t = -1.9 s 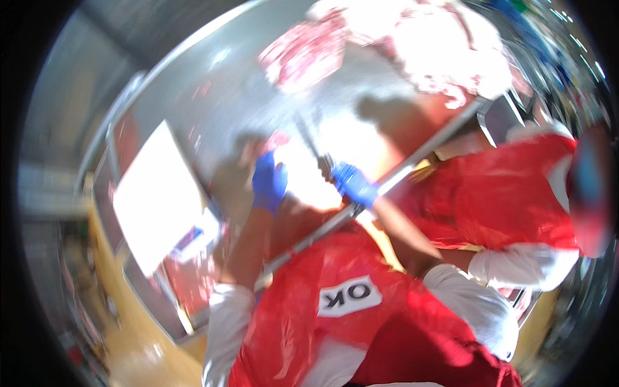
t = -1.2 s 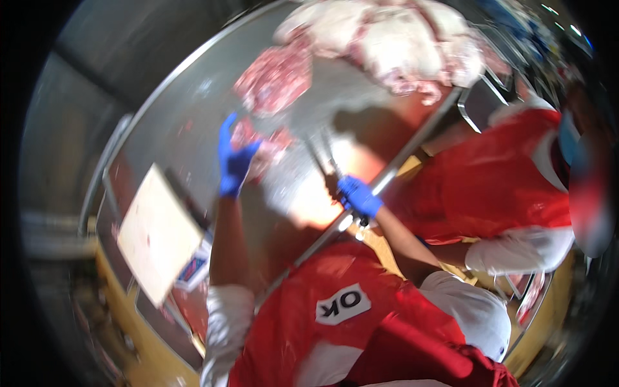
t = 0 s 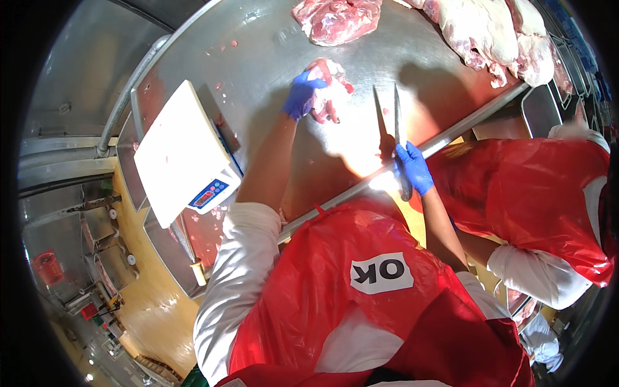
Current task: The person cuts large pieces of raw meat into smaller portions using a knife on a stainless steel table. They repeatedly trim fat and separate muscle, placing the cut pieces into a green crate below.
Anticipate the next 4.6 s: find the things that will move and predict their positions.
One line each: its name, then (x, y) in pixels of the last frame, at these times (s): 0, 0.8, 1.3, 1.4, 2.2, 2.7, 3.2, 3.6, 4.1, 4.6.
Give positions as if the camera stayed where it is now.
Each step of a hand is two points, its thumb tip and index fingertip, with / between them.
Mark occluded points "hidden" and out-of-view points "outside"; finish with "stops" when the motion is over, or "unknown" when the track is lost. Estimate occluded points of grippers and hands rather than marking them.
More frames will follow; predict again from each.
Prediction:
long knife with black handle: (399, 139) (386, 130) (390, 139) (391, 140) (393, 128) (387, 130) (379, 104) (364, 128) (333, 117) (326, 121)
fatty cut of raw meat: (327, 89) (300, 96) (310, 111) (310, 113) (294, 90) (322, 100) (326, 106) (321, 105) stops
left hand: (323, 83)/(325, 76) (281, 86)/(285, 84) (315, 139)/(319, 127) (317, 144)/(315, 131) (283, 73)/(291, 67) (307, 145)/(314, 133) (352, 152)/(355, 146) (306, 130)/(307, 121) (294, 118)/(285, 112) (292, 115)/(288, 118)
right hand: (397, 145)/(395, 154) (384, 136)/(384, 145) (389, 144)/(388, 154) (389, 145)/(389, 156) (391, 134)/(390, 144) (385, 137)/(383, 146) (379, 111)/(379, 121) (370, 135)/(373, 139) (339, 127)/(340, 122) (333, 130)/(334, 120)

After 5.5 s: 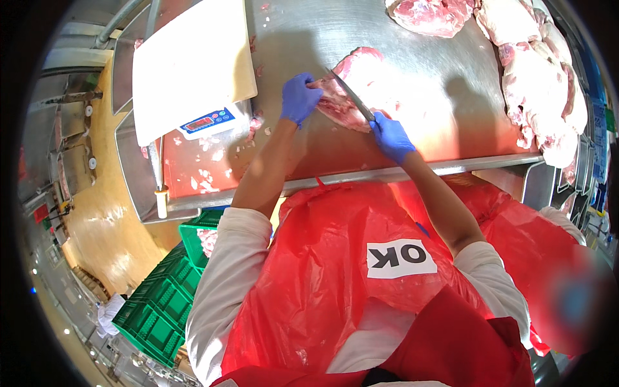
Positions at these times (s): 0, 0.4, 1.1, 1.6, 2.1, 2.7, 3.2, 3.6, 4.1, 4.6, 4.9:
long knife with black handle: (367, 112) (334, 99) (346, 123) (351, 109) (350, 115) (347, 118) (376, 147) (337, 117) (348, 145) (324, 155) (351, 109)
fatty cut of raw meat: (358, 86) (357, 83) (346, 113) (364, 87) (363, 88) (358, 88) (320, 122) stops
thin strip of raw meat: hidden hidden hidden hidden hidden (309, 108) (304, 99) (300, 95) (279, 120) (205, 170) (183, 270)
left hand: (317, 89)/(310, 87) (308, 87)/(301, 87) (333, 151)/(338, 143) (318, 113)/(321, 108) (311, 104)/(312, 100) (310, 117)/(312, 111) (303, 108)/(302, 101) (308, 99)/(297, 95) (280, 127)/(274, 119) (213, 176)/(203, 169) (190, 278)/(192, 278)
right hand: (373, 123)/(373, 118) (337, 114)/(340, 104) (353, 130)/(352, 128) (357, 116)/(356, 109) (360, 125)/(357, 120) (352, 123)/(352, 121) (381, 153)/(384, 150) (337, 124)/(340, 122) (350, 152)/(356, 156) (326, 159)/(333, 160) (353, 115)/(357, 121)

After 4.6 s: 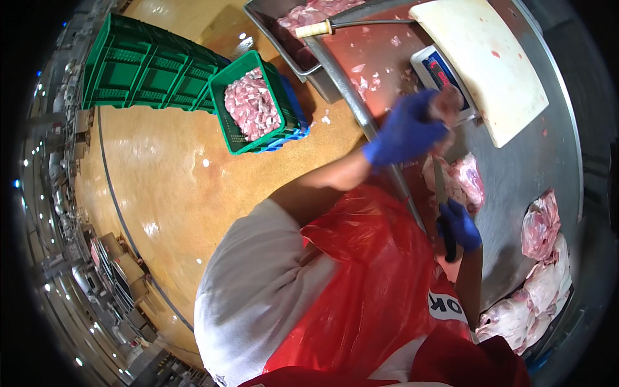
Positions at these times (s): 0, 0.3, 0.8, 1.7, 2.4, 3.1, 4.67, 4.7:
long knife with black handle: (443, 203) (475, 209) (473, 229) (469, 240) (469, 234) (463, 242) (452, 258) (452, 257)
fatty cut of raw meat: (457, 181) (457, 181) (457, 181) (457, 181) (457, 181) (457, 181) (452, 161) (452, 161)
thin strip of raw meat: (445, 111) (234, 73) hidden hidden hidden hidden hidden hidden
left hand: (443, 122)/(444, 107) (228, 86)/(226, 88) (483, 339)/(492, 342) outside outside (518, 235)/(521, 232) (466, 187)/(469, 190) (463, 190)/(467, 193)
right hand: (442, 206)/(439, 211) (472, 212)/(466, 216) (467, 228)/(460, 229) (466, 239)/(459, 238) (466, 235)/(458, 234) (461, 243)/(454, 242) (450, 258)/(444, 254) (449, 257)/(443, 254)

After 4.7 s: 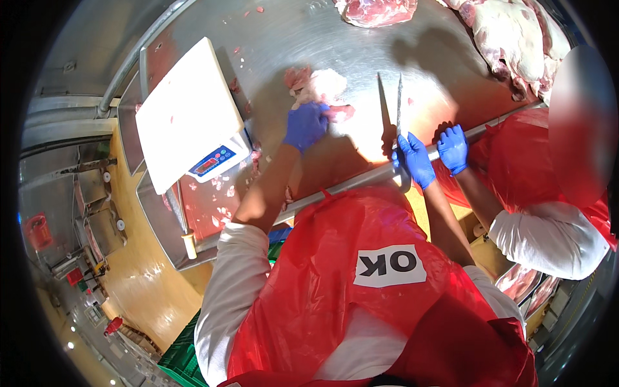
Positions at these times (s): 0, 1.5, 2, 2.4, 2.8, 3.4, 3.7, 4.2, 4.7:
long knife with black handle: (400, 133) (368, 99) (377, 107) (360, 104) (350, 93) (361, 94) (348, 112) (340, 136) (312, 117)
fatty cut of raw meat: (319, 97) (349, 96) (346, 88) (350, 88) (339, 90) (341, 85) (340, 88) (341, 87) (330, 88)
left hand: (323, 119)/(327, 112) (329, 97)/(330, 85) (314, 88)/(313, 94) (315, 93)/(317, 94) (293, 93)/(296, 95) (327, 99)/(320, 98) (321, 102)/(320, 101) (313, 85)/(316, 89) (312, 65)/(311, 73)
right hand: (399, 137)/(395, 144) (366, 104)/(369, 104) (378, 116)/(381, 115) (368, 113)/(367, 109) (355, 99)/(356, 97) (364, 99)/(364, 96) (349, 124)/(352, 122) (339, 139)/(337, 144) (309, 121)/(309, 127)

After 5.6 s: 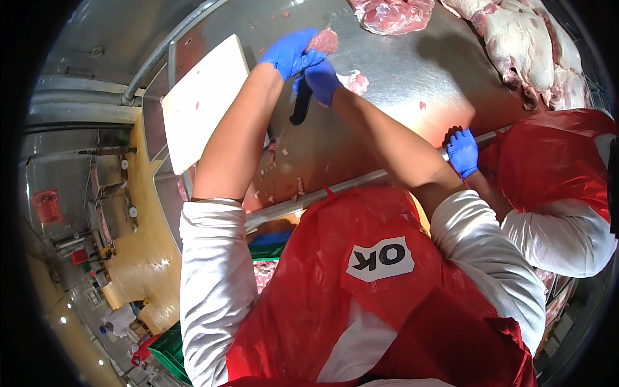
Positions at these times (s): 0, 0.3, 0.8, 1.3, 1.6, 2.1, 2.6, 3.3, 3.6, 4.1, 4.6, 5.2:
long knife with black handle: (310, 75) (338, 115) (348, 104) (348, 113) (342, 119) (374, 149) (349, 135) (368, 145) (358, 118) (382, 112) (387, 112) (406, 103)
fatty cut of raw meat: (346, 83) (329, 82) (328, 96) (345, 89) (345, 95) (347, 101) (348, 104) (352, 118) stops
small chunk of raw meat: hidden hidden hidden (318, 111) (323, 122) (320, 126) (325, 136) (301, 139) (302, 135) (300, 154) (158, 141) (183, 277)
left hand: (321, 55)/(321, 42) (297, 57)/(295, 47) (302, 140)/(292, 133) (319, 112)/(310, 106) (324, 120)/(318, 118) (319, 123)/(315, 124) (323, 132)/(315, 128) (294, 133)/(289, 130) (298, 129)/(300, 122) (301, 151)/(299, 137) (154, 132)/(156, 121) (172, 279)/(166, 266)
right hand: (299, 64)/(295, 67) (329, 118)/(331, 123) (355, 112)/(356, 110) (353, 138)/(359, 115) (352, 134)/(353, 127) (381, 158)/(384, 155) (356, 141)/(359, 142) (376, 154)/(378, 152) (360, 128)/(362, 129) (381, 117)/(382, 122) (386, 116)/(387, 121) (400, 108)/(401, 109)

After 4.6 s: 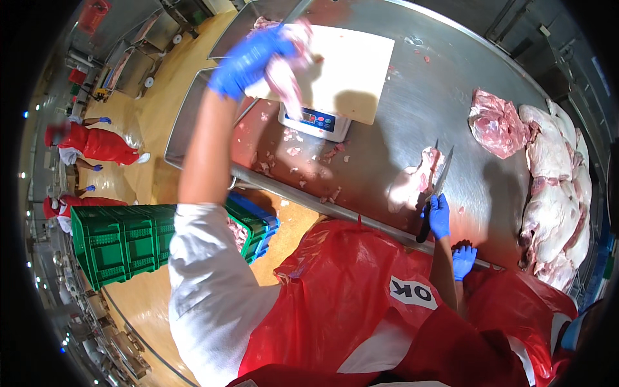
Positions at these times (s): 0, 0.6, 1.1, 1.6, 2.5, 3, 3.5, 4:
long knife with black handle: (435, 193) (449, 197) (448, 186) (444, 232) (438, 210) (415, 190) (402, 170) (423, 207)
fatty cut of raw meat: (414, 182) (414, 182) (414, 182) (416, 177) (433, 146) (418, 154) stops
small chunk of raw meat: (292, 60) (167, 184) hidden hidden hidden hidden hidden hidden
left hand: (299, 50)/(307, 43) (157, 177)/(159, 160) (377, 198)/(383, 185) (426, 184)/(425, 184) (411, 163)/(417, 161) (399, 161)/(391, 156) (397, 164)/(389, 164) (392, 156)/(391, 148)
right hand: (432, 196)/(430, 200) (442, 197)/(441, 198) (441, 188)/(438, 192) (438, 234)/(434, 239) (433, 214)/(428, 220) (417, 200)/(418, 200) (404, 182)/(405, 181) (424, 215)/(424, 215)

